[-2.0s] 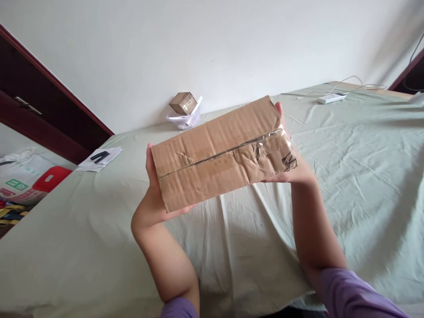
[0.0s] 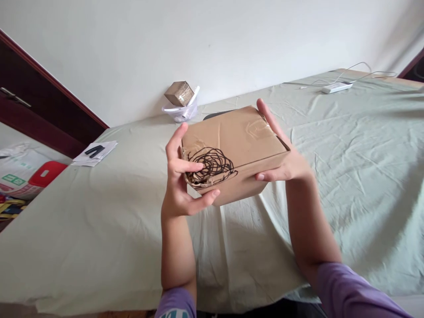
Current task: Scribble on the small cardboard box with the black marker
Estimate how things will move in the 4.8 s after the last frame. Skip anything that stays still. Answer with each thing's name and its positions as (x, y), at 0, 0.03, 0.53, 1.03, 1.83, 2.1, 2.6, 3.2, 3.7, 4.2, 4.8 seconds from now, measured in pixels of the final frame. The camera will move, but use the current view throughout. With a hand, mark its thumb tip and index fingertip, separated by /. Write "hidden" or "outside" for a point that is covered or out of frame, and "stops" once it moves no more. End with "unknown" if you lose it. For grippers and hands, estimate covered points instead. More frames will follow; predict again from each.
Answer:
scribbled cardboard box: (235, 155) (234, 155) (232, 158) (220, 156) (214, 158) (218, 154) (226, 157) (243, 170) stops
black marker: hidden hidden hidden hidden (242, 151) (243, 147) (291, 114) (273, 142) (259, 147) (262, 143) (281, 137)
left hand: (218, 187)/(204, 163) (218, 190)/(202, 163) (220, 193)/(202, 178) (209, 178)/(192, 158) (208, 171)/(182, 144) (214, 171)/(194, 152) (222, 176)/(210, 155) (227, 186)/(231, 169) (227, 188)/(234, 170) unknown
right hand: (253, 187)/(258, 99) (252, 186)/(255, 99) (252, 184)/(245, 106) (239, 162)/(237, 113) (242, 156)/(241, 155) (242, 152)/(243, 149) (276, 120)/(277, 121) (246, 149)/(242, 153) (240, 155)/(241, 160) (243, 154)/(254, 160) (259, 132)/(263, 143)

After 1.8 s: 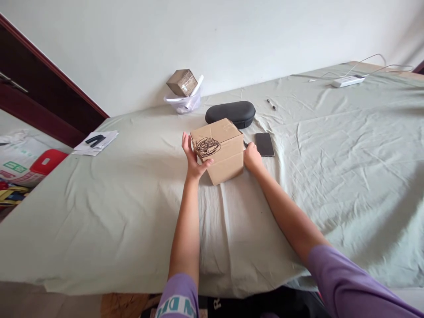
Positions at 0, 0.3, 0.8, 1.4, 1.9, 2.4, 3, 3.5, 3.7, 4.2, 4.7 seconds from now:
scribbled cardboard box: (219, 150) (222, 147) (231, 149) (247, 163) (247, 164) (246, 164) (246, 163) (226, 146) (219, 140) stops
black marker: (246, 145) (247, 140) (305, 104) (286, 133) (269, 138) (273, 133) (297, 126) (262, 137) (250, 150) (256, 137) (267, 139)
black marker cap: hidden hidden hidden hidden hidden hidden hidden (254, 154) (248, 157) (231, 136) (210, 147)
left hand: (212, 163)/(186, 134) (218, 163)/(198, 144) (226, 168)/(213, 147) (231, 179)/(235, 162) (231, 180)/(237, 164) unknown
right hand: (246, 150)/(244, 148) (247, 146)/(248, 143) (287, 111)/(287, 112) (255, 140)/(251, 144) (249, 146)/(249, 151) (251, 145)/(263, 151) (271, 122)/(275, 133) (256, 136)/(253, 136) (252, 157)/(249, 153) (238, 141)/(243, 133) (250, 128)/(233, 131)

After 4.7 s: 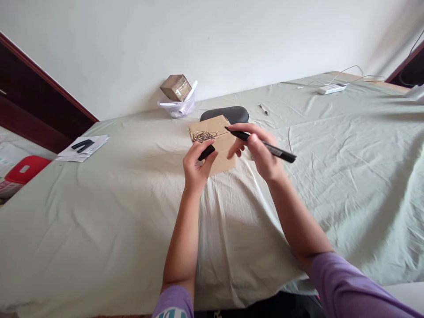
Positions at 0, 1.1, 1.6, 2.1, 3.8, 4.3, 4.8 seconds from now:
scribbled cardboard box: (213, 144) (213, 144) (213, 144) (214, 144) hidden (229, 141) (217, 146)
black marker: (262, 145) (269, 136) (240, 162) stops
black marker cap: (206, 153) (253, 126) (237, 149) hidden hidden hidden hidden
smartphone: (258, 148) (258, 148) (258, 146) (257, 136) (211, 156) (214, 152) (253, 121)
left hand: (218, 152)/(215, 143) (184, 143)/(174, 139) (173, 142)/(168, 146) (216, 168)/(194, 148) unknown
right hand: (245, 134)/(228, 136) (261, 128)/(256, 127) (249, 154)/(253, 142) (253, 139)/(260, 136) (219, 134)/(196, 154) (214, 167)/(198, 157) (268, 109)/(236, 119)

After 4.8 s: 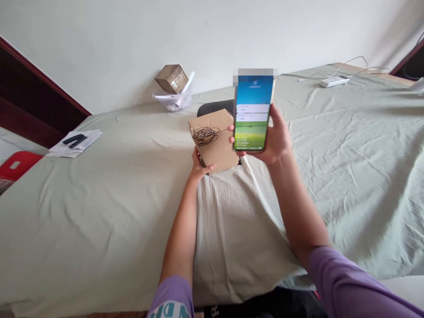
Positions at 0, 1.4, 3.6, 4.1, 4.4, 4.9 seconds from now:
black marker: (240, 161) (250, 136) hidden hidden hidden hidden
smartphone: (252, 113) (268, 146) hidden hidden hidden hidden
right hand: (269, 100)/(234, 111) (249, 145)/(246, 143) (266, 193)/(306, 55) (276, 213)/(249, 79) (308, 177)/(310, 49) (284, 159)/(310, 46)

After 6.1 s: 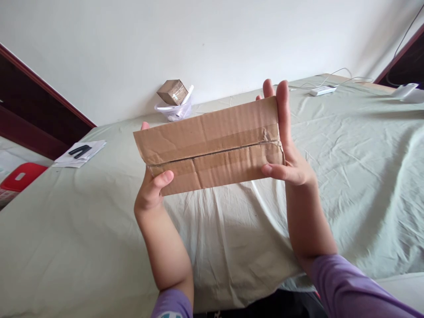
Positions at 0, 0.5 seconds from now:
left hand: (167, 170)/(156, 136) (170, 176)/(139, 127)

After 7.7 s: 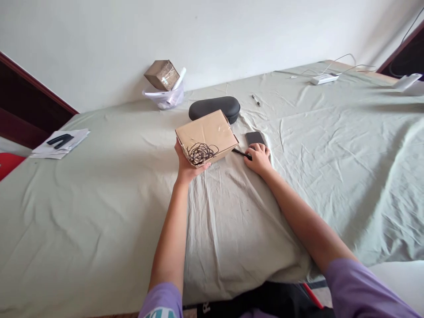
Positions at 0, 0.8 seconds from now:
right hand: (245, 157)/(245, 155) (242, 153)/(242, 147)

